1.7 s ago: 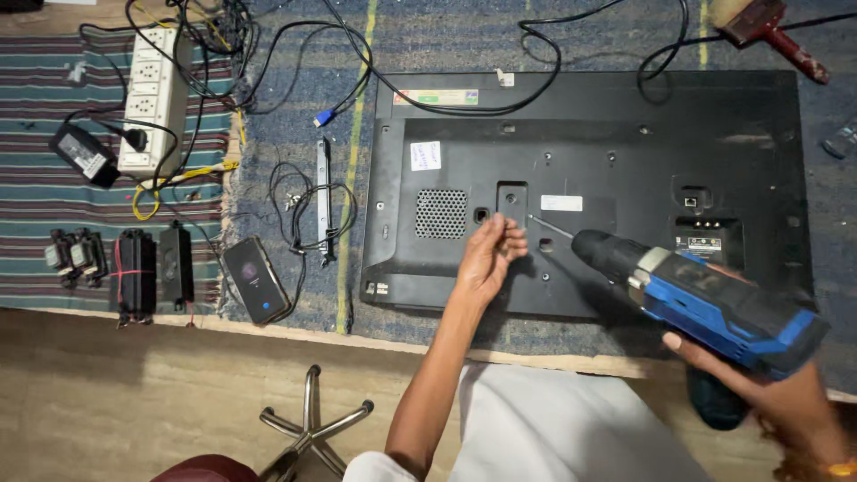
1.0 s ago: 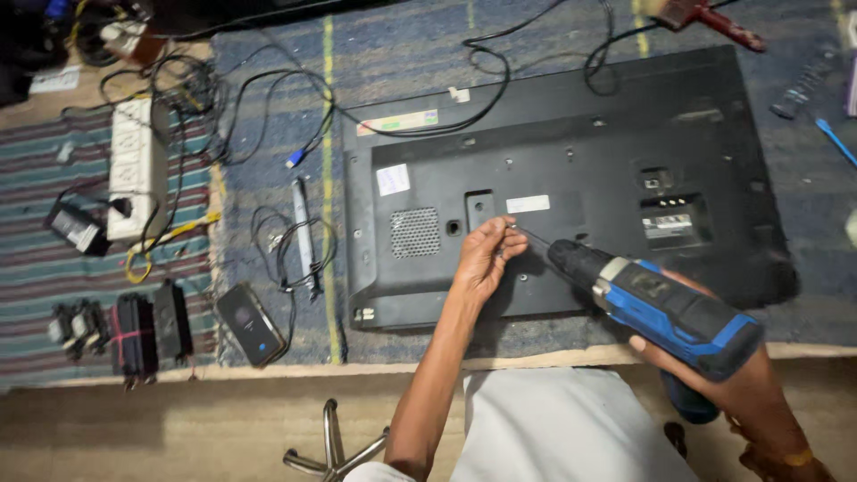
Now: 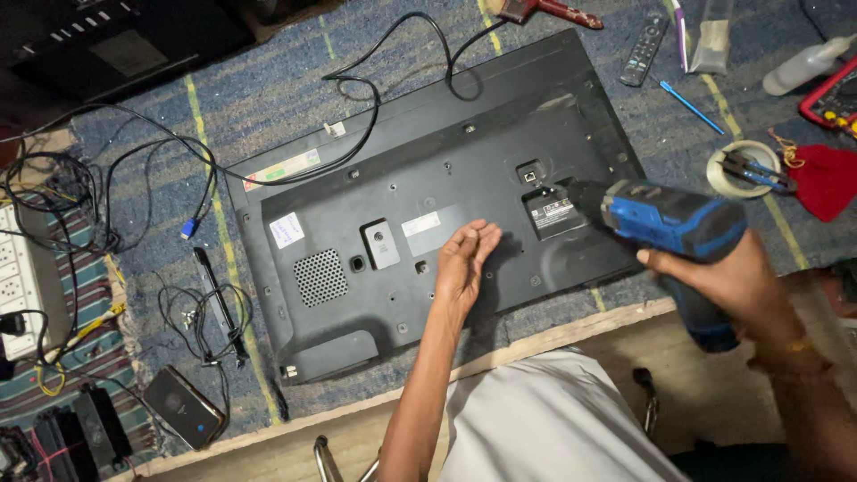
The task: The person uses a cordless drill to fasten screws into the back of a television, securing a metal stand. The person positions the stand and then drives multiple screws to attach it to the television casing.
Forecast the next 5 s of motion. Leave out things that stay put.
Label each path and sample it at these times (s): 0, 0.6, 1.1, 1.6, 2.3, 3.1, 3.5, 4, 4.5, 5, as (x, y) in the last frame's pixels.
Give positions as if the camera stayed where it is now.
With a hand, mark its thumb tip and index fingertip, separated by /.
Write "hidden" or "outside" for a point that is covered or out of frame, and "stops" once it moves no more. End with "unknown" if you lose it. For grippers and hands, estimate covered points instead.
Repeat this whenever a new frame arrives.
blue and black cordless drill: (666, 224) (633, 154) (579, 128) (599, 191) (586, 249) (592, 256) (602, 263) (583, 190) (550, 104) (532, 68)
left hand: (471, 233)/(482, 227) (475, 242)/(491, 236) (467, 240)/(476, 232) (444, 221)/(455, 214) (420, 211)/(431, 197) (439, 210)/(449, 202) (449, 210)/(456, 202) (444, 192)/(441, 186) (486, 198)/(465, 175) (491, 202)/(468, 177)
right hand: (645, 263)/(647, 229) (632, 203)/(645, 178) (607, 167)/(613, 144) (604, 234)/(595, 155) (580, 283)/(579, 234) (580, 293)/(586, 227) (581, 300)/(589, 235) (574, 233)/(581, 191) (562, 155)/(571, 131) (553, 124)/(553, 100)

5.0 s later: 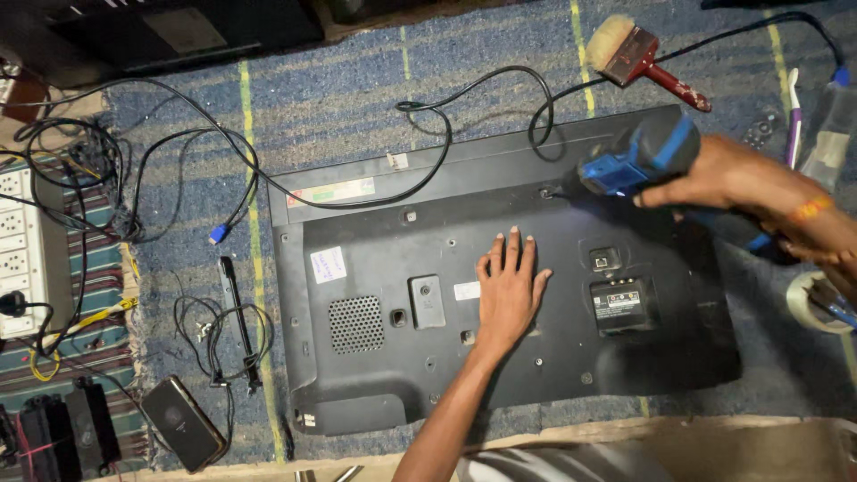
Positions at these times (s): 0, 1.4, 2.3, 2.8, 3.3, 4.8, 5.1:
blue and black cordless drill: (640, 158) (503, 315) (523, 334) (523, 334) (523, 334) (553, 352) (557, 349)
tape roll with blue cutters inside: (820, 301) hidden (792, 297) (770, 295) (739, 303) hidden hidden
left hand: (548, 273)/(529, 241) (500, 288)/(483, 261) (652, 340)/(639, 316) (671, 356)/(660, 334) (664, 328)/(660, 321) (386, 267)/(402, 259) (392, 263)/(406, 257)
right hand: (636, 209)/(639, 180) (543, 313)/(523, 274) (737, 319)/(771, 266) (740, 316)/(759, 269) (747, 274)/(746, 268) (541, 380)/(540, 348) (548, 378)/(548, 345)

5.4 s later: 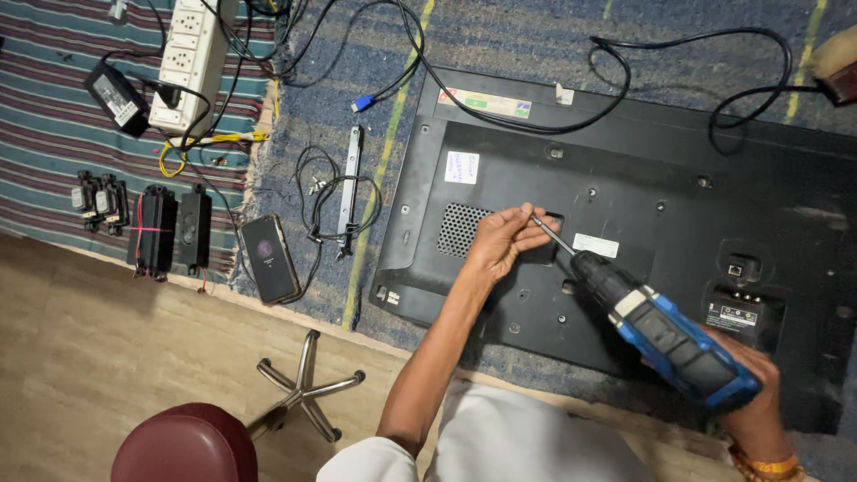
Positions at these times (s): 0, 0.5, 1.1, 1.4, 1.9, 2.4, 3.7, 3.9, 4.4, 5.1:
blue and black cordless drill: (674, 344) (694, 272) (690, 193) (678, 134) (663, 110) (671, 296) (719, 319) (710, 309) (723, 318) (723, 318)
metal mounting bracket: (349, 187) (349, 187) (349, 187) (349, 187) (349, 187) (356, 184) (567, 247) (574, 243) (554, 240) (572, 251)
metal mounting bracket: hidden hidden hidden hidden hidden hidden (573, 251) (581, 247) (592, 255) (668, 267)
left hand: (525, 205)/(539, 212) (539, 176)/(564, 181) (583, 186)/(595, 179) (594, 202)/(607, 196) (559, 202)/(573, 203) (358, 156)/(352, 158) (579, 205)/(563, 199) (591, 207)/(578, 201) (570, 208)/(555, 200) (562, 252)/(570, 225)
right hand: (677, 363)/(691, 326) (651, 299)/(669, 275) (662, 233)/(687, 206) (676, 189)/(683, 162) (660, 161)/(651, 127) (643, 311)/(664, 256) (725, 343)/(745, 293) (721, 340)/(722, 283) (576, 303)/(595, 276) (564, 295)/(584, 271)

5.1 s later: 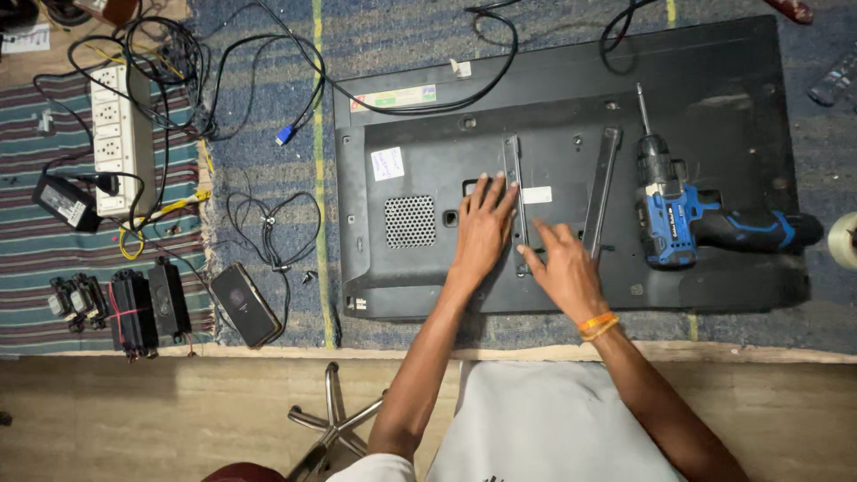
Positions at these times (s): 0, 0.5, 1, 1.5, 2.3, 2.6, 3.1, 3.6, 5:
metal mounting bracket: (517, 205) (519, 211) (521, 210) (521, 211) (520, 206) (520, 206) (520, 206) (526, 210) (532, 213)
silver bolt with washer: hidden hidden hidden hidden hidden hidden (278, 217) (535, 163) hidden
left hand: (514, 210)/(512, 182) (517, 222)/(515, 194) (519, 222)/(516, 195) (518, 222)/(516, 194) (412, 185)/(405, 179) (283, 202)/(266, 211) (306, 201)/(302, 199) (522, 190)/(517, 175) (537, 202)/(525, 180)
right hand: (525, 249)/(537, 221) (525, 259)/(531, 234) (526, 261)/(533, 234) (530, 264)/(532, 236) (541, 246)/(544, 228) (542, 241)/(543, 227) (546, 229)/(547, 212) (535, 169)/(538, 156) (518, 138)/(527, 137)

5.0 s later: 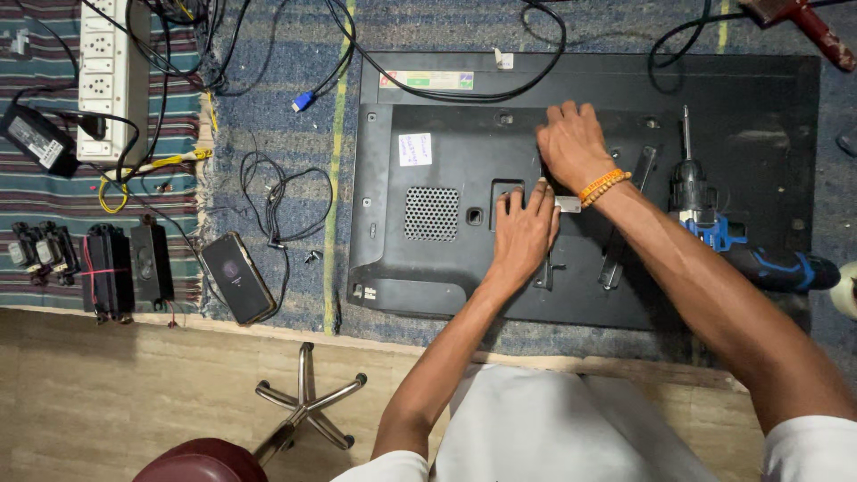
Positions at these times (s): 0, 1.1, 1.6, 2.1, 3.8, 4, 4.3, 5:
blue and black cordless drill: (706, 230) (706, 230) (734, 244) (678, 204) hidden hidden (634, 140) (737, 310)
left hand: (556, 210)/(547, 186) (540, 159)/(540, 147) (552, 166)/(551, 139) (557, 167)/(553, 140) (289, 162)/(283, 159) (267, 174)/(257, 167) (268, 169)/(268, 178) (516, 261)/(518, 255)
right hand: (544, 141)/(552, 142) (699, 291)/(723, 210) (717, 275)/(740, 218) (669, 245)/(687, 214) unknown

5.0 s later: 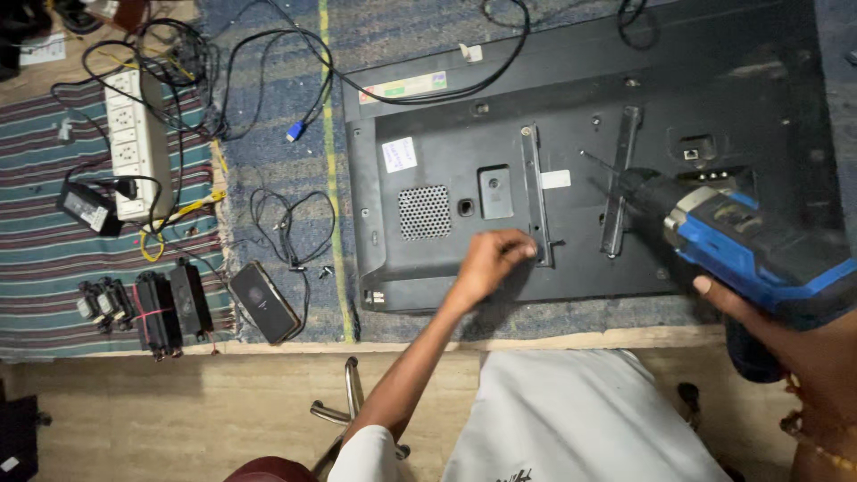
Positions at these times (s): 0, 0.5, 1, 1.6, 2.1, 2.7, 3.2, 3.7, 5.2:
blue and black cordless drill: (750, 254) (737, 308) (703, 341) (711, 324) (677, 322) (668, 305) (674, 327) (682, 328) (633, 238)
silver bolt with washer: (534, 249) (541, 260) (546, 263) (549, 264) (551, 265) (552, 264) (554, 266) (554, 265) (546, 253)
left hand: (521, 245)/(523, 239) (541, 262)/(537, 256) (544, 268)/(542, 258) (547, 268)/(549, 256) (548, 269)/(552, 255) (551, 271)/(552, 253) (551, 271)/(556, 254) (548, 272)/(554, 255) (549, 257)/(541, 247)
right hand: (707, 295)/(734, 271) (708, 352)/(718, 315) (699, 385)/(712, 333) (700, 369)/(712, 308) (706, 369)/(664, 280) (697, 351)/(647, 275) (699, 379)/(658, 275) (706, 372)/(671, 287) (660, 284)/(647, 227)

